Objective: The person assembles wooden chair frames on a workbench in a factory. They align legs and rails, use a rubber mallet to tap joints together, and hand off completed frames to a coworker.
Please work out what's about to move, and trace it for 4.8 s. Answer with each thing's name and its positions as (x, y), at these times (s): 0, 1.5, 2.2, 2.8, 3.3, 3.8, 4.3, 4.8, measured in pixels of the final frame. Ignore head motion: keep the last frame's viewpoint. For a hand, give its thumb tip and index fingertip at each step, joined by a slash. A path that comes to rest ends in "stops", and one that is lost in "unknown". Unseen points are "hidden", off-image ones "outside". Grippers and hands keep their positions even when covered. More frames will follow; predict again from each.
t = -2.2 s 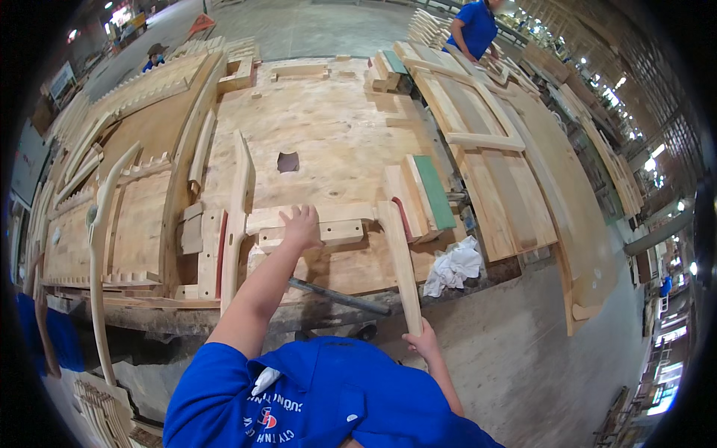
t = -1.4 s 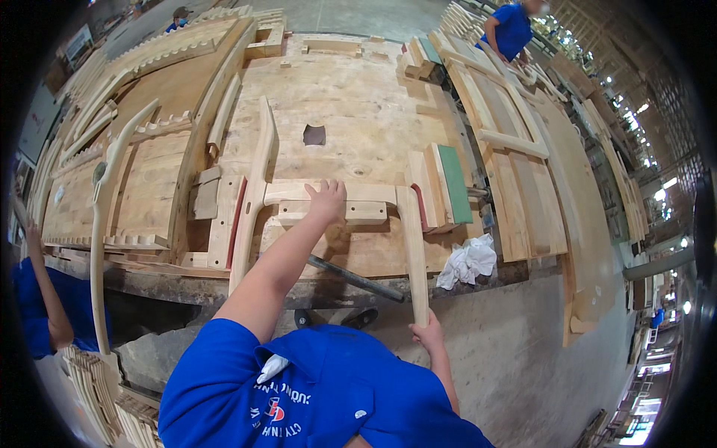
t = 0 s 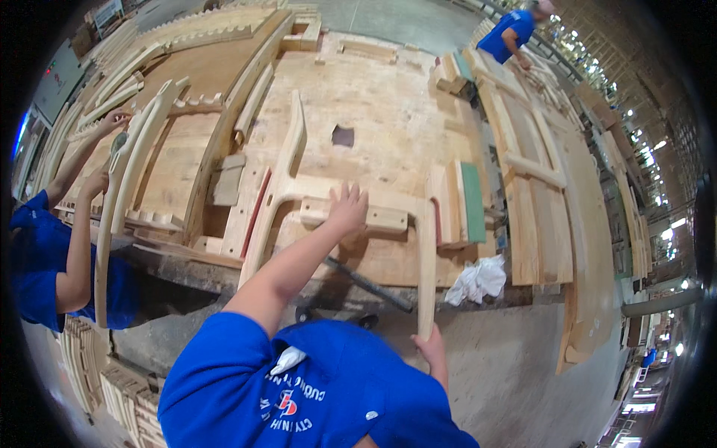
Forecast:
wooden chair side frame: (330, 190) (342, 192) stops
black and yellow rubber mallet: (351, 276) (381, 187) (350, 195) (412, 182) (415, 193) (370, 210) (436, 244) (324, 269)
left hand: (363, 227)/(364, 192) (259, 312)/(242, 293) stops
right hand: (412, 338)/(423, 324) (358, 240)/(354, 247) (356, 245)/(356, 254) (387, 245)/(382, 257) (393, 257)/(382, 268) (373, 256)/(370, 272) (406, 281)/(394, 284) (350, 294)/(360, 288)

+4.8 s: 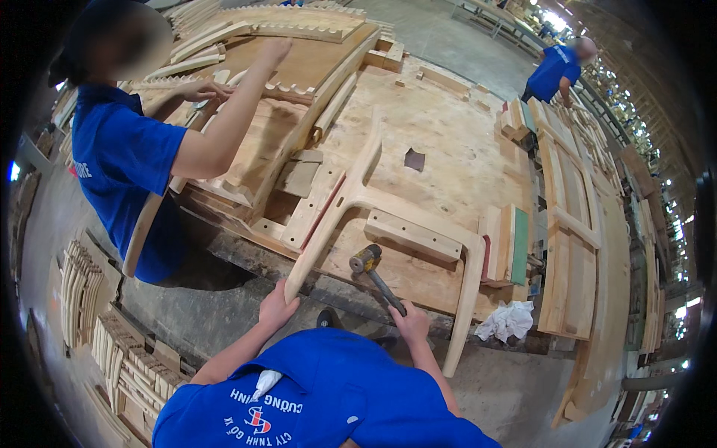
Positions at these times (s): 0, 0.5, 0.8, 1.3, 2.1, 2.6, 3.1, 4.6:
brown cardboard piece: (300, 174) (300, 174) (300, 174) (300, 174) (330, 167) (350, 159) stops
left hand: (298, 301)/(285, 280) (298, 301)/(286, 282) (297, 258)/(288, 243) (294, 182)/(298, 192) (319, 163)/(315, 165) (349, 158)/(343, 158) stops
right hand: (391, 308)/(401, 305) (389, 307)/(399, 301) (392, 310)/(402, 303) (449, 318)/(463, 311) (462, 328)/(478, 324) (462, 327)/(478, 322) (464, 333)/(478, 332) (448, 344)/(460, 348)

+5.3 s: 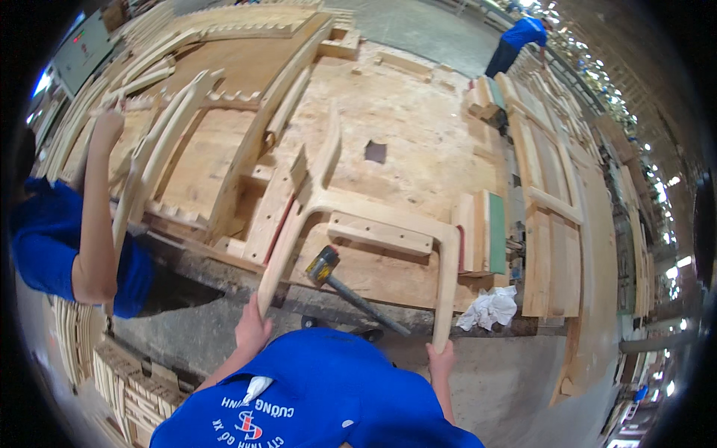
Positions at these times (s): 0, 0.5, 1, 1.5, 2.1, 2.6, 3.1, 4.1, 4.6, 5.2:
brown cardboard piece: (299, 170) (299, 170) (299, 170) (299, 170) (299, 170) (299, 170) (299, 170) (299, 170) (302, 165) (282, 156)
left hand: (268, 320)/(253, 294) (264, 319)/(250, 292) (264, 319)/(249, 292) (265, 318)/(249, 291) (267, 318)/(252, 289) (268, 307)/(258, 286) (269, 304)/(264, 283) (265, 268)/(259, 247) (303, 168)/(295, 168) (266, 166)/(269, 170)

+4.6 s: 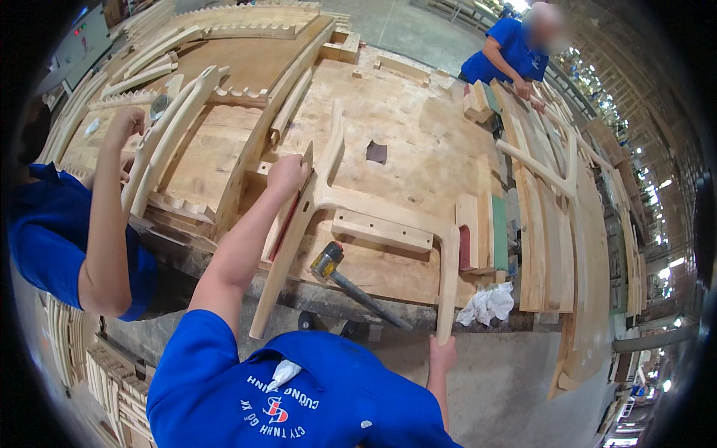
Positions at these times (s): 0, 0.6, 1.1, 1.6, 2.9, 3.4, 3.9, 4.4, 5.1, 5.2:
wooden chair side frame: (379, 208) (378, 207) (390, 213) (424, 205) (583, 197) (577, 192) stops
brown cardboard piece: (307, 164) (289, 153) (269, 182) stops
left hand: (308, 166)/(299, 166) (273, 163)/(275, 166) (254, 231)/(248, 226) (253, 282)/(254, 293) (326, 325)/(321, 319) (299, 311)/(290, 307) (319, 307)/(310, 312) (320, 307)/(312, 313) (330, 312)/(309, 315) (331, 312)/(309, 316)
right hand: (431, 336)/(445, 340) (427, 341)/(437, 341) (429, 342)/(427, 337) (445, 340)/(445, 337) (537, 206)/(528, 206) (459, 266)/(458, 267) (412, 284)/(413, 284) stops

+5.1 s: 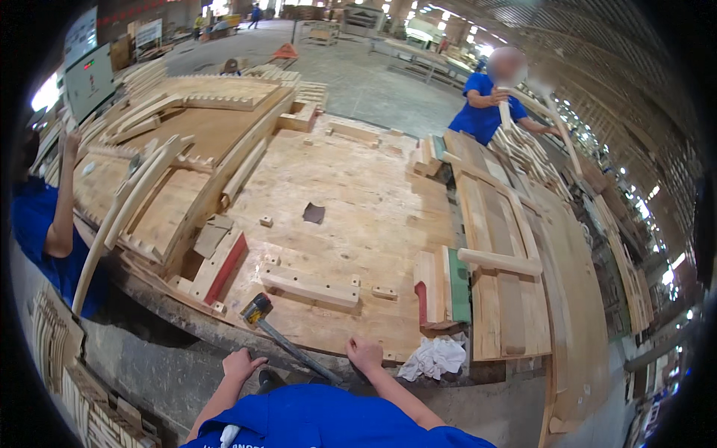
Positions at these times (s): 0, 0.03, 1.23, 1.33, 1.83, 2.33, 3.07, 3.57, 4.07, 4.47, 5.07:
left hand: (267, 360)/(249, 361) (268, 360)/(249, 362) (258, 352)/(258, 371) stops

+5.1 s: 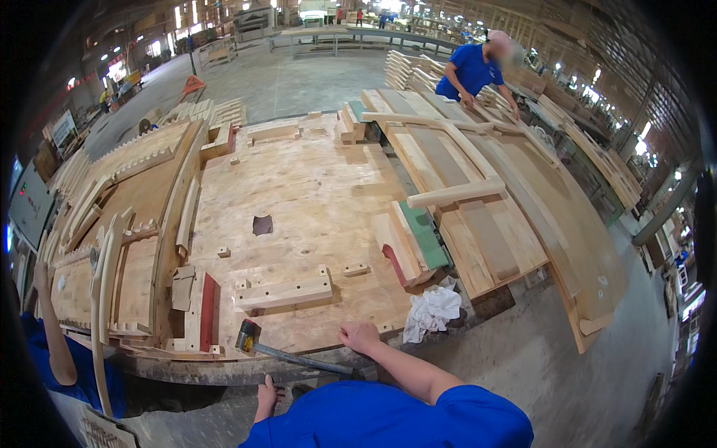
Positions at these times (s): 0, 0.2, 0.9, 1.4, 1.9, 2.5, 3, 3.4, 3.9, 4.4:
left hand: (268, 371)/(276, 381) (269, 371)/(276, 381) (268, 371)/(274, 382) (267, 371)/(273, 386) (270, 367)/(274, 381) (269, 372)/(274, 385) (269, 372)/(276, 384) (268, 372)/(275, 384) (274, 372)/(282, 389) (182, 357)/(184, 362)

